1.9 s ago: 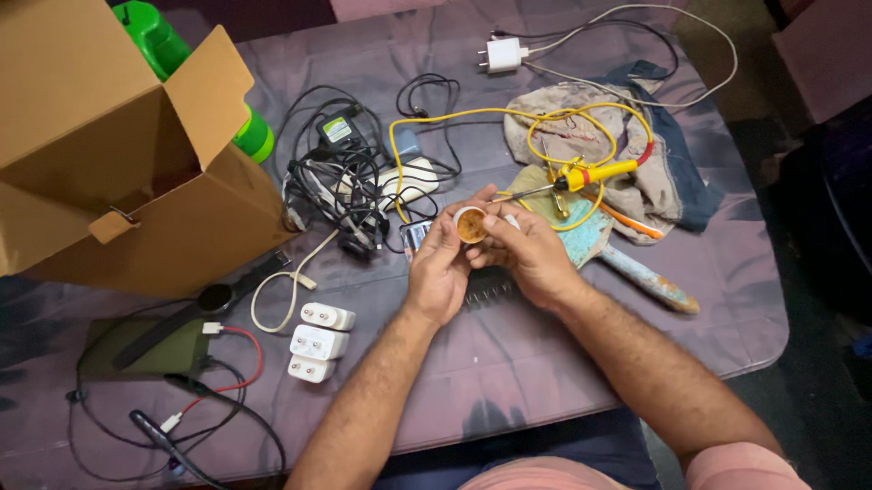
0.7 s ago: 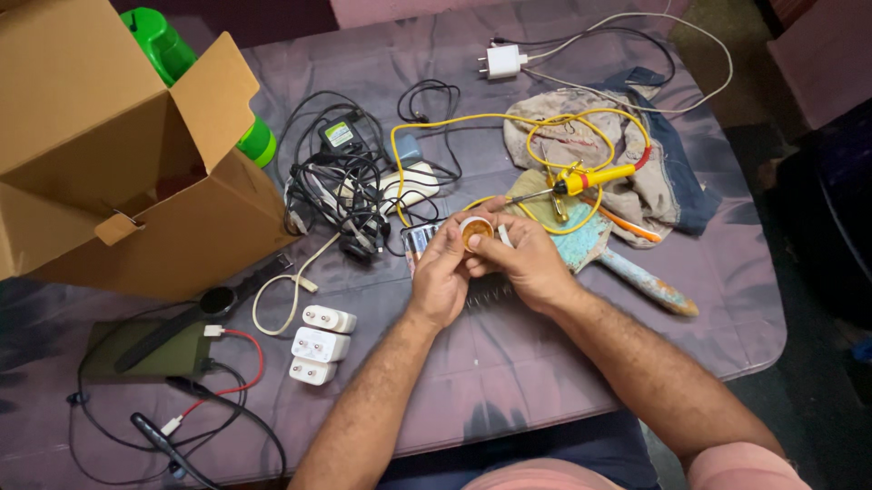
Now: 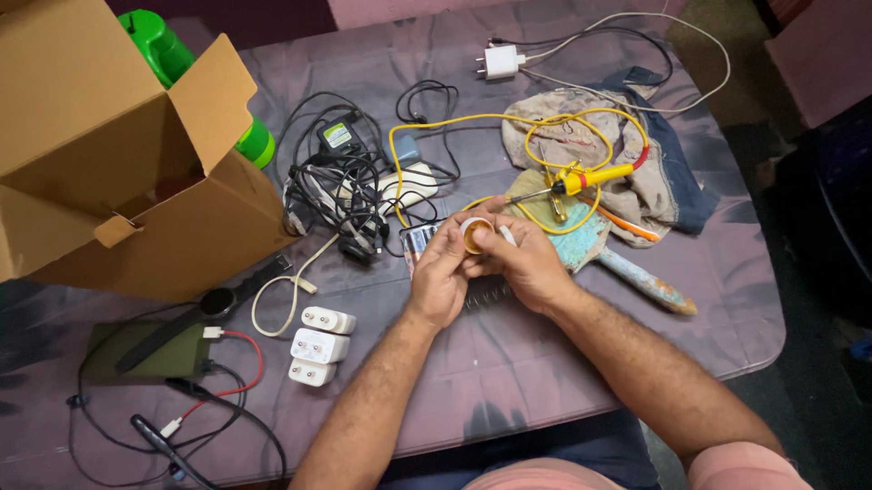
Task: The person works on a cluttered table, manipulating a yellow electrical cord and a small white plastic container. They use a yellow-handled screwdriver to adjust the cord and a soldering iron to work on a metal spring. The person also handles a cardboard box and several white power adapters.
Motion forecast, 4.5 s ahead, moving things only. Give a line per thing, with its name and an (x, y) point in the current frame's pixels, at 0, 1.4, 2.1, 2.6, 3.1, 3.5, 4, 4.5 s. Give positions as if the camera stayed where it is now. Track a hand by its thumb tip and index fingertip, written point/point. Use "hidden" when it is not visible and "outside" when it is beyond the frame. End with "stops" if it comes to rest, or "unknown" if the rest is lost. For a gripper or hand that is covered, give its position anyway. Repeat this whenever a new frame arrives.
small white jar of orange paste: (477, 235) (481, 236) (481, 238) (466, 231) (452, 247) (467, 253) (474, 255) (483, 233)
small white jar lid: (507, 235) (509, 239) (513, 236) (512, 241) (511, 247) (502, 249) (501, 254) hidden
left hand: (453, 225)/(484, 219) (458, 229)/(490, 220) (465, 232)/(491, 221) (433, 218)/(486, 212) (418, 220)/(465, 246) (443, 225)/(475, 256) (453, 230)/(479, 261) (490, 251)/(479, 207)
right hand: (482, 231)/(468, 232) (478, 235)/(464, 229) (487, 227)/(469, 237) (505, 219)/(477, 229) (475, 257)/(473, 226) (464, 262)/(470, 237) (465, 267)/(470, 253) (482, 230)/(473, 232)

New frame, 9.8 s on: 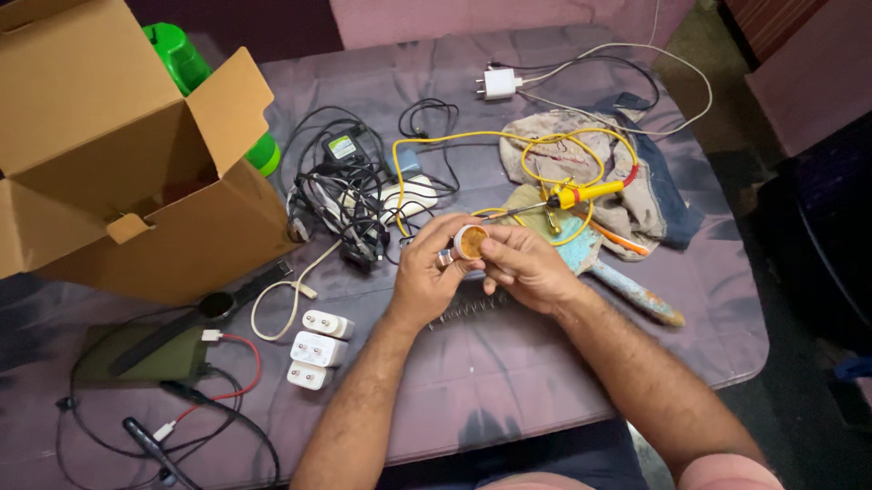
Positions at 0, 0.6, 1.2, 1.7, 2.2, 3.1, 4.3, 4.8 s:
small white jar lid: (508, 268) (509, 268) (512, 269) (510, 265) hidden hidden (518, 239) (518, 240)
left hand: (481, 257)/(473, 221) (476, 255)/(472, 218) (480, 259)/(475, 225) (476, 261)/(477, 225) (464, 251)/(468, 220) (465, 252)/(468, 207) (481, 259)/(482, 222) (482, 262)/(484, 225)
right hand: (485, 241)/(463, 242) (499, 241)/(466, 239) (494, 243)/(473, 250) (494, 233)/(477, 253) (491, 255)/(464, 241) (508, 223)/(503, 222) (491, 234)/(493, 236) (490, 233)/(496, 242)

